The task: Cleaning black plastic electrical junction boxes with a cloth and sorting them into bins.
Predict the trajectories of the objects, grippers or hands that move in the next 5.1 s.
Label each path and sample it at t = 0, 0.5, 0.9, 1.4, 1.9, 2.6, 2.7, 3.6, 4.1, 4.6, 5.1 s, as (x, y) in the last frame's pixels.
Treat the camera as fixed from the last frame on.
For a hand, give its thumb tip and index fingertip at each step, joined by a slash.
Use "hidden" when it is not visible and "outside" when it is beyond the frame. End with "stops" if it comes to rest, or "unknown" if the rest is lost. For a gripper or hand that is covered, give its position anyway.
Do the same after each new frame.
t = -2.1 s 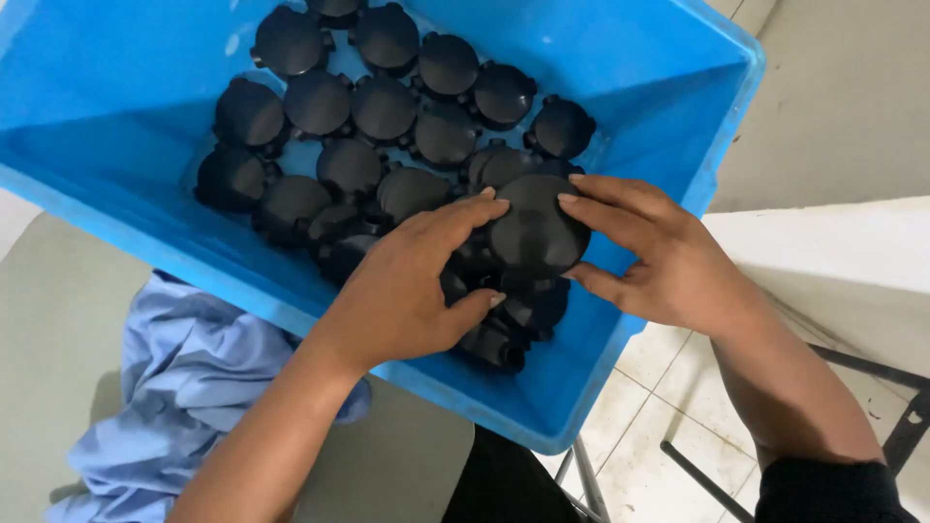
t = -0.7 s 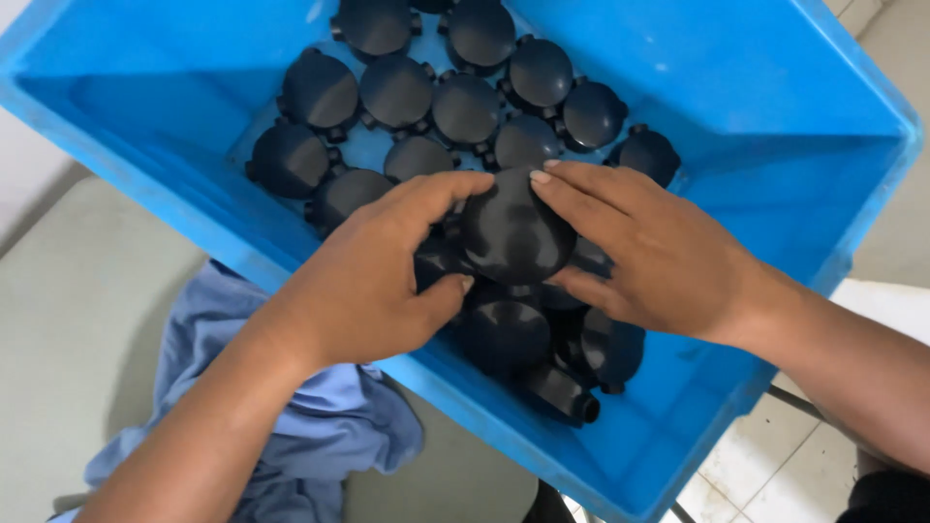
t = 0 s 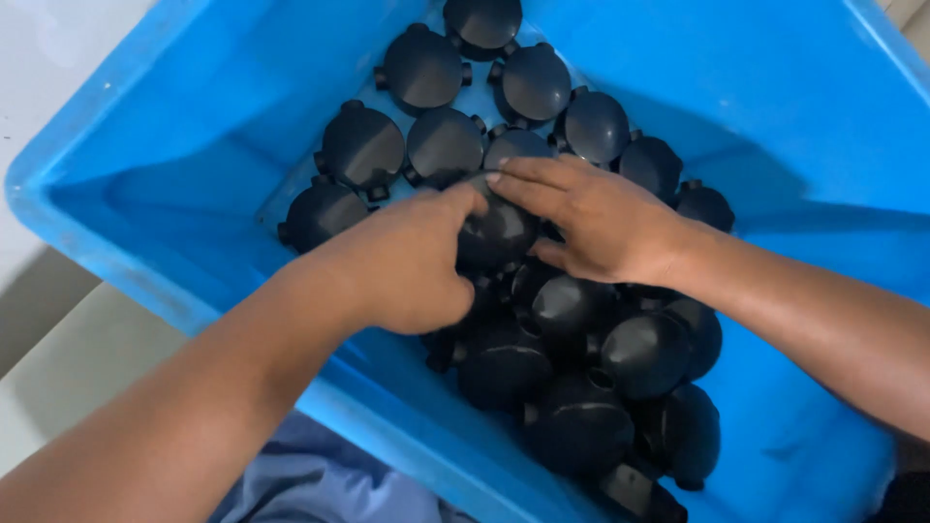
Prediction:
left hand: (466, 285)/(486, 200) (455, 310)/(479, 251) (454, 337)/(464, 256) (456, 323)/(479, 229) (469, 284)/(503, 226) unknown
right hand: (536, 255)/(492, 179) (537, 257)/(491, 186) (539, 253)/(497, 188) (535, 251)/(498, 196) (550, 264)/(514, 211) unknown

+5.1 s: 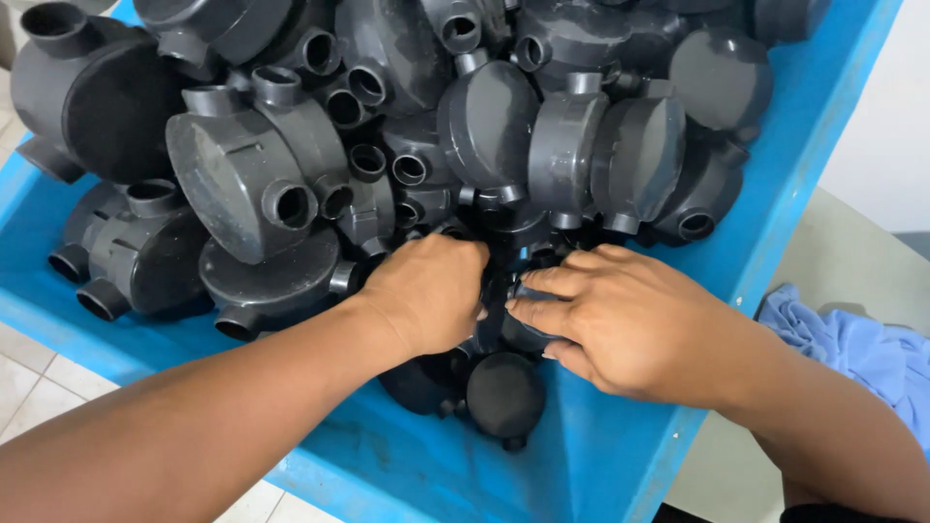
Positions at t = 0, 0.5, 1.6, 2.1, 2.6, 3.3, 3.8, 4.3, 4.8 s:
black round junction box: (472, 323) (471, 351) (784, 510) outside outside (716, 435) (714, 432) (707, 428) (704, 423)
light blue cloth: (857, 353) (857, 353) (857, 353) (857, 353) (857, 353) (837, 388) (840, 421) outside (825, 472)
left hand: (473, 307)/(468, 289) (483, 324)/(471, 302) outside outside outside/(852, 472) (706, 478)/(727, 388) (700, 473)/(740, 399) (700, 474)/(729, 405) (695, 462)/(732, 397)
right hand: (549, 357)/(510, 310) (545, 381)/(506, 294) outside/(864, 425) outside outside/(851, 477) (738, 403)/(751, 400) (789, 512)/(808, 463) outside (720, 463)/(733, 418)

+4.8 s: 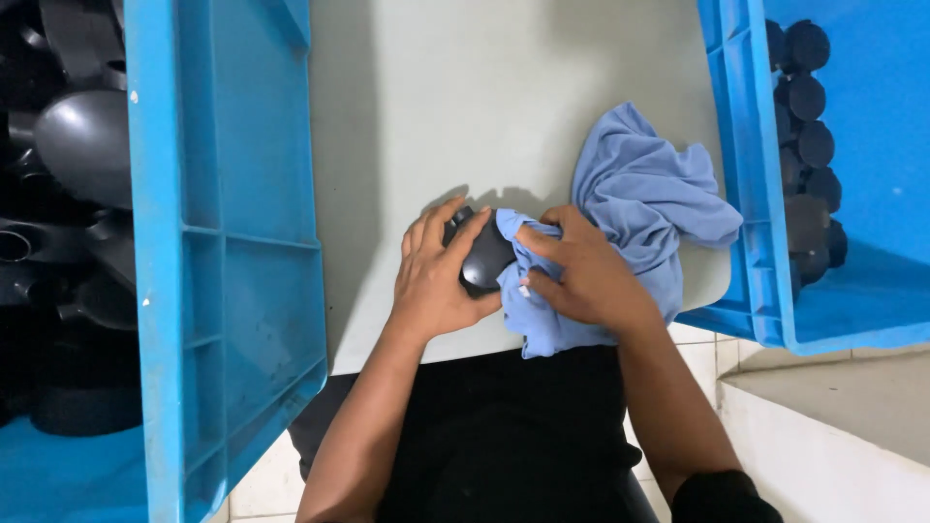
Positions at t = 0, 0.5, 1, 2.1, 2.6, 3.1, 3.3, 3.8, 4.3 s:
light blue cloth: (632, 225) (635, 224) (637, 214) (638, 208) (632, 210) (637, 208) (631, 213) (635, 204) (637, 206)
left hand: (505, 293)/(490, 209) (505, 288)/(484, 210) (496, 282)/(477, 215) (509, 298)/(496, 226) (509, 297)/(494, 230) (489, 283)/(485, 233) (482, 280)/(482, 232) (495, 294)/(483, 232) (500, 293)/(500, 243)
right hand: (530, 279)/(507, 229) (555, 258)/(540, 244) (511, 302)/(497, 271) (502, 259)/(496, 226) (504, 288)/(499, 270) (494, 284)/(493, 255) (490, 303)/(484, 287) (503, 239)/(490, 223) (504, 280)/(492, 270)

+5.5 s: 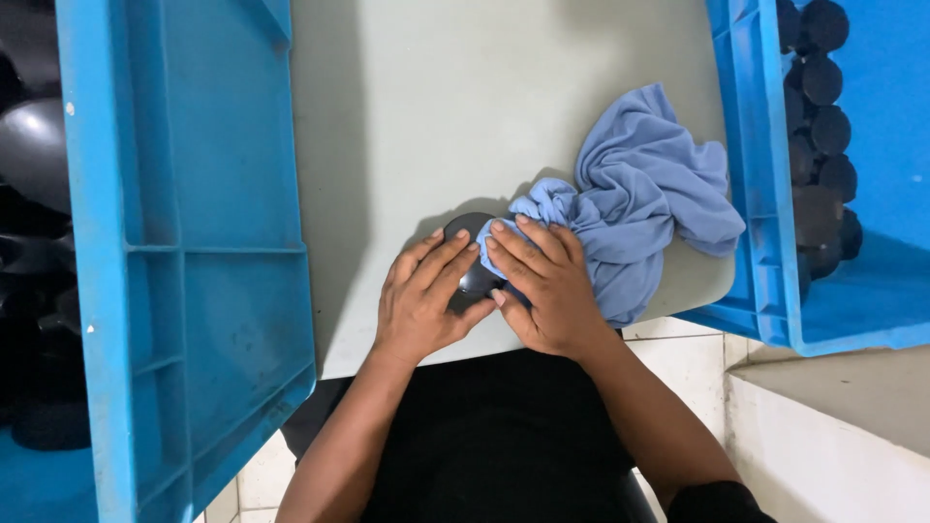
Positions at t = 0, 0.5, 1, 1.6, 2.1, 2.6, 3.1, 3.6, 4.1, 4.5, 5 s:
left hand: (496, 291)/(479, 246) (493, 292)/(476, 246) (484, 283)/(475, 244) (482, 290)/(472, 245) (479, 272)/(469, 241) (479, 289)/(463, 246) (488, 288)/(466, 232) (491, 296)/(470, 244) (489, 285)/(471, 245) (495, 288)/(465, 245) (483, 282)/(473, 250)
right hand: (493, 291)/(485, 243) (503, 261)/(498, 244) (487, 258)/(475, 219) (478, 282)/(475, 231) (475, 280)/(477, 223) (471, 295)/(473, 230) (467, 320)/(456, 268) (485, 270)/(484, 225) (480, 286)/(482, 227) (486, 326)/(479, 270) (469, 270)/(474, 205)

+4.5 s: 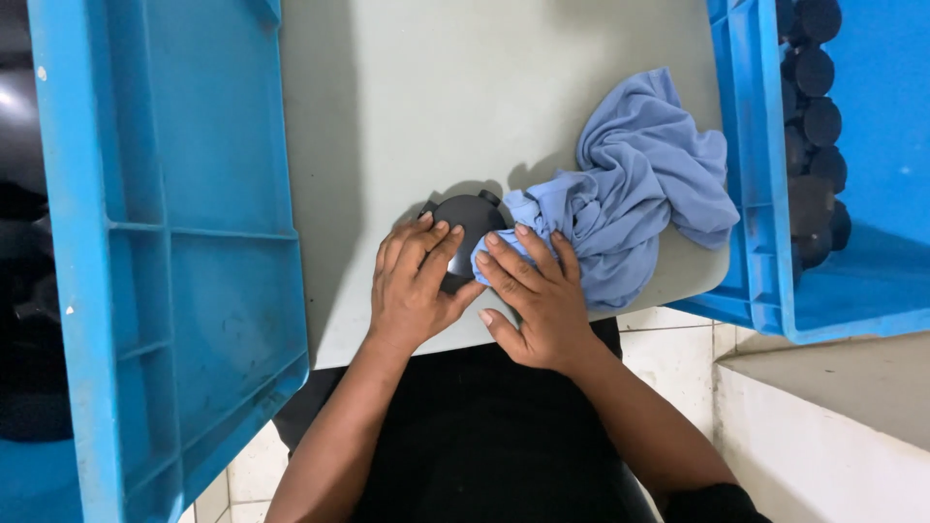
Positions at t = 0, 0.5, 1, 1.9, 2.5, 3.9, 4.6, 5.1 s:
left hand: (493, 276)/(462, 231) (480, 270)/(470, 237) (488, 269)/(457, 235) (482, 266)/(466, 226) (483, 267)/(468, 232) (490, 287)/(473, 248) (485, 277)/(461, 242) (476, 269)/(456, 233)
right hand: (483, 314)/(476, 257) (467, 258)/(471, 191) (473, 311)/(475, 247) (485, 300)/(468, 267) (469, 258)/(478, 197) (468, 278)/(481, 213) (474, 287)/(478, 231) (451, 266)/(458, 200)

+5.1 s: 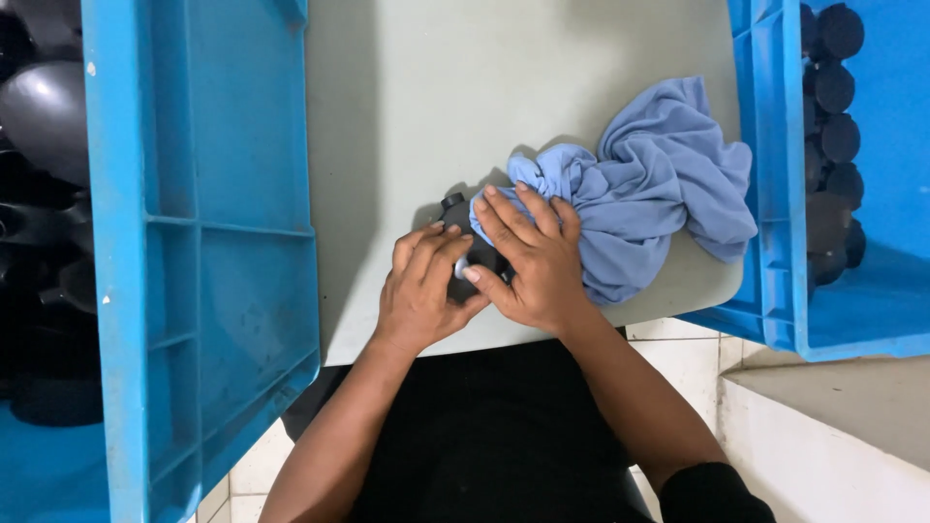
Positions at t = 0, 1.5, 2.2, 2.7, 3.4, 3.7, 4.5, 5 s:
black round junction box: (472, 247) (460, 248) (470, 266) (478, 248) (481, 241) (469, 253) (483, 248) (483, 260)
left hand: (489, 274)/(472, 237) (476, 281)/(463, 231) (491, 295)/(476, 251) (497, 276)/(486, 237) (483, 268)/(479, 240) (487, 284)/(469, 243) (487, 271)/(476, 238) (480, 273)/(474, 248)
right hand: (465, 270)/(475, 205) (483, 308)/(478, 247) (504, 336)/(484, 259) (496, 331)/(496, 246) (468, 339)/(474, 269) (455, 315)/(469, 243) (494, 295)/(487, 268) (515, 281)/(508, 266)

